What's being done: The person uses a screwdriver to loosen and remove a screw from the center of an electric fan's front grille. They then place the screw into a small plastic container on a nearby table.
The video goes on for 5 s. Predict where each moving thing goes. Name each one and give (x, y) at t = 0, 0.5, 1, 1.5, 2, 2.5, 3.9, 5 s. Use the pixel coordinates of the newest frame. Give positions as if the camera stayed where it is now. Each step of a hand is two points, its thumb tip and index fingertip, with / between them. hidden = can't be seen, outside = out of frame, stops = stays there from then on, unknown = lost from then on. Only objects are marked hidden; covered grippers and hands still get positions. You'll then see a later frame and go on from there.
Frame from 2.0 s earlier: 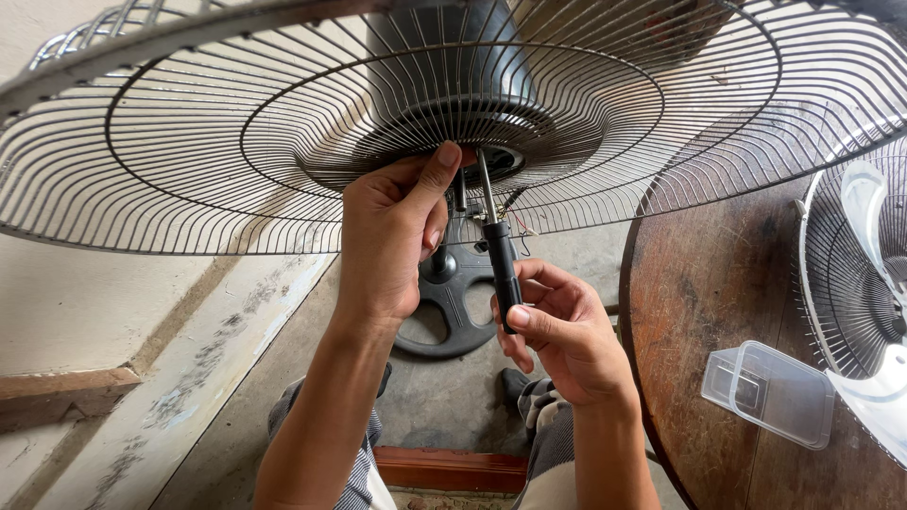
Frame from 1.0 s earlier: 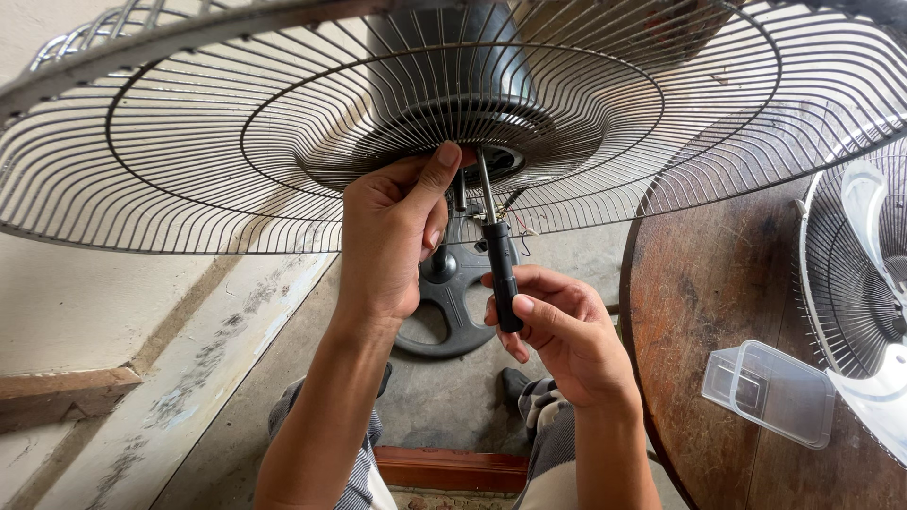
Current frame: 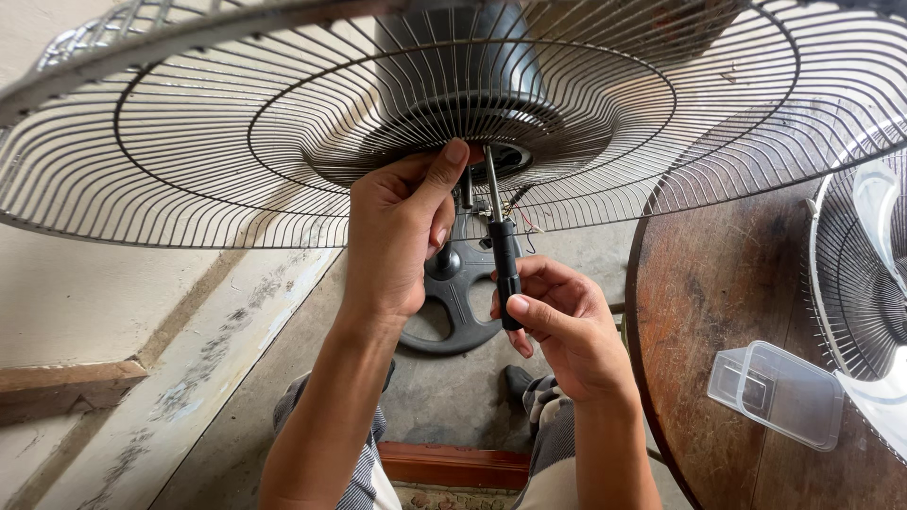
left hand: (456, 149)/(480, 174) (458, 152)/(482, 179) (459, 153)/(479, 182) (454, 153)/(478, 174) (455, 153)/(479, 178) (456, 154)/(476, 183) (495, 228)/(497, 222) (497, 238)/(492, 232)

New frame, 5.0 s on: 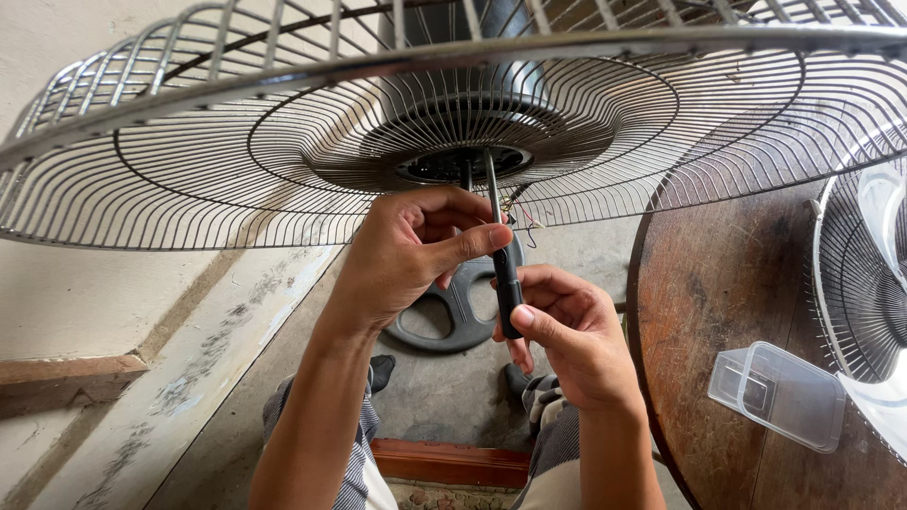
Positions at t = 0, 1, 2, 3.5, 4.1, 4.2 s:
left hand: (502, 236)/(497, 229) (444, 148)/(487, 163) (444, 141)/(485, 171) (446, 146)/(484, 179) (442, 151)/(486, 175) (444, 147)/(486, 171)

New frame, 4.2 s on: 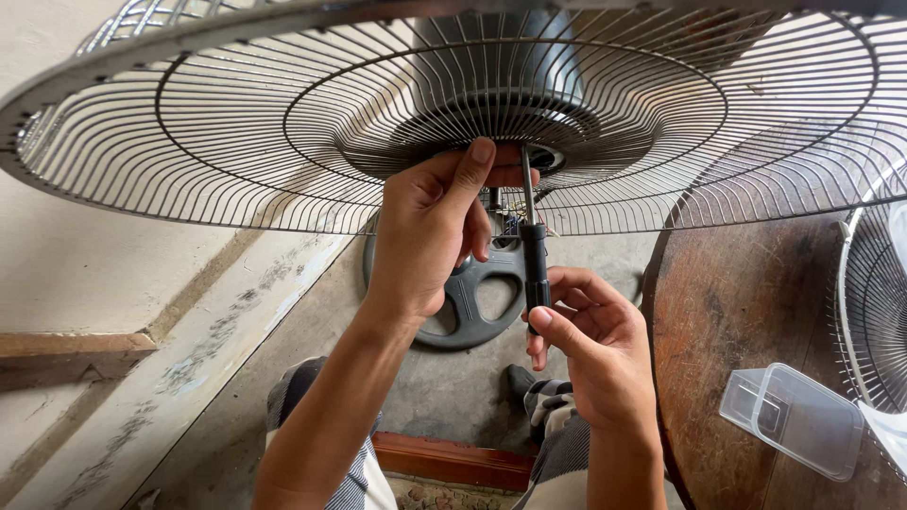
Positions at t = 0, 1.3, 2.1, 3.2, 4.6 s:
black-handled screwdriver: (533, 241) (531, 244) (527, 245) (520, 249) (513, 251)
left hand: (480, 150)/(516, 176) (527, 250)/(521, 229) (529, 248)/(528, 229) (522, 253)/(518, 237) (517, 252)/(522, 230)
right hand: (538, 312)/(538, 280) (524, 313)/(548, 279) (534, 314)/(526, 276) (529, 329)/(522, 281) (539, 314)/(514, 286)

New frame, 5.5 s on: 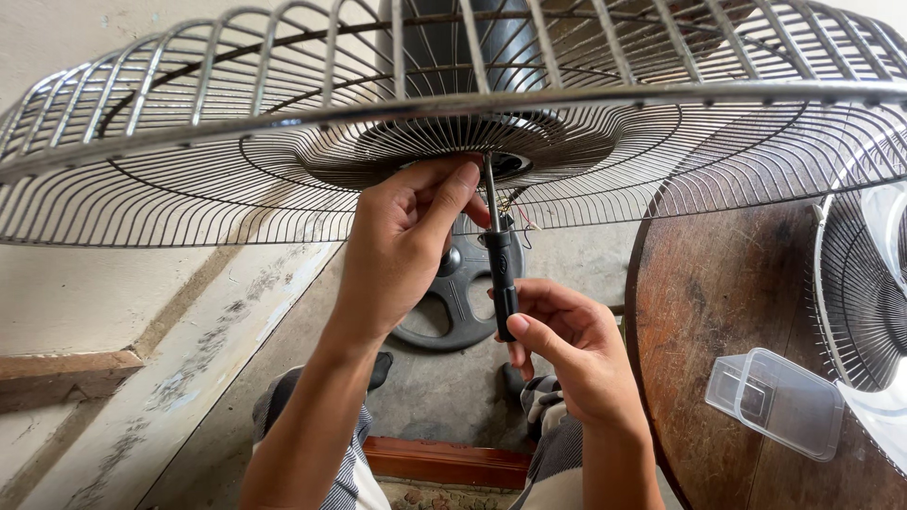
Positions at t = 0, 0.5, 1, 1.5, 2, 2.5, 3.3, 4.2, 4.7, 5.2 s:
black-handled screwdriver: (497, 248) (504, 248) (505, 245) (511, 243) (531, 239) (529, 232) (527, 228) (527, 236) (578, 233) (544, 224)
left hand: (468, 177)/(487, 180) (472, 171)/(481, 181) (469, 167)/(474, 175) (469, 167)/(475, 180) (472, 166)/(484, 171) (477, 164)/(483, 175) (489, 162)/(490, 157) (490, 164)/(493, 165) (491, 166)/(493, 161) (485, 167)/(484, 152)
right hand: (517, 318)/(503, 296) (519, 319)/(515, 292) (520, 313)/(520, 283) (528, 306)/(532, 274) (546, 299)/(549, 265) (539, 288)/(543, 255) (531, 285)/(540, 251) (539, 267)/(542, 244) (547, 197)/(554, 181) (514, 178)/(523, 153)

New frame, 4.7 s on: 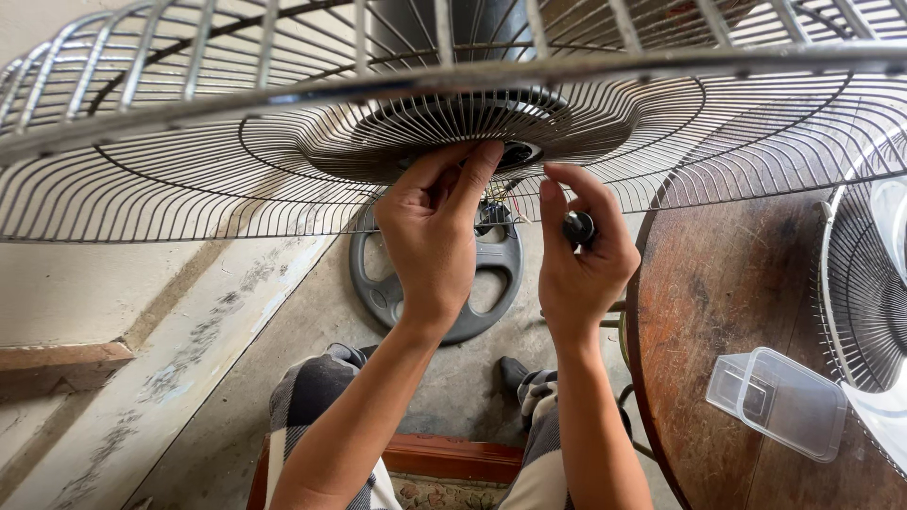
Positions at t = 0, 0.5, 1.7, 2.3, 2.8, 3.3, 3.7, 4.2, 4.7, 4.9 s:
black-handled screwdriver: (578, 227) (544, 217) (538, 222) (535, 228) (551, 237) (548, 239) (549, 236) (555, 236) (565, 243) (569, 252)
small metal screw: hidden (504, 147) (509, 145) (505, 150) hidden hidden hidden hidden (494, 159) (500, 169)
left hand: (491, 156)/(493, 151) (484, 157)/(483, 142) (491, 157)/(489, 149) (492, 163)/(490, 151) (494, 157)/(489, 153) (493, 157)/(494, 161) (497, 157)/(497, 162) (496, 163)/(493, 166) (494, 174)/(491, 181) (496, 186)/(492, 186)
right hand: (547, 190)/(555, 172) (514, 169)/(524, 143) (515, 161)/(524, 148) (512, 166)/(523, 149) (521, 172)/(520, 149) (516, 169)/(518, 148) (517, 168)/(518, 146) (521, 170)/(522, 150) (536, 178)/(543, 153) (538, 188)/(539, 164)

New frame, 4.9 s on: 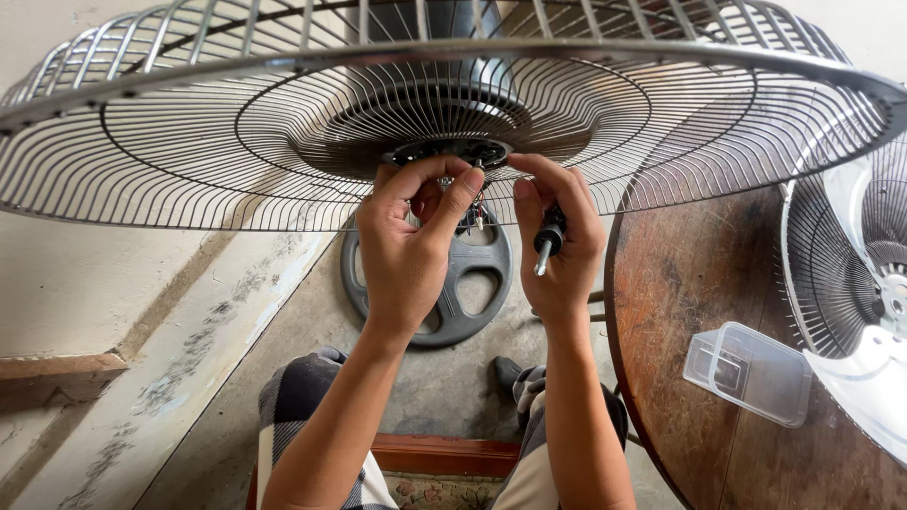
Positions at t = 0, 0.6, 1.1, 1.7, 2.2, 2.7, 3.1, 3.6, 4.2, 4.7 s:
black-handled screwdriver: (547, 239) (608, 313) (623, 326) (623, 325) (619, 333) (622, 348) (630, 357) (637, 383) (724, 439) (710, 429)
small metal screw: (479, 163) (525, 242) (540, 280) (543, 305) (536, 317) (530, 310) (531, 310) (551, 312) (673, 339) (687, 355)
left hand: (476, 178)/(473, 180) (521, 261)/(511, 256) (538, 299)/(530, 287) (537, 318)/(538, 300) (532, 336)/(541, 309) (524, 330)/(528, 302) (527, 324)/(529, 299) (549, 325)/(543, 306) (666, 345)/(674, 326) (676, 366)/(686, 348)
right hand: (516, 181)/(516, 159) (539, 259)/(533, 241) (546, 283)/(543, 270) (545, 296)/(538, 291) (540, 305)/(532, 300) (538, 314)/(529, 302) (534, 316)/(537, 308) (555, 315)/(562, 304) (677, 346)/(694, 335) (691, 367)/(700, 353)

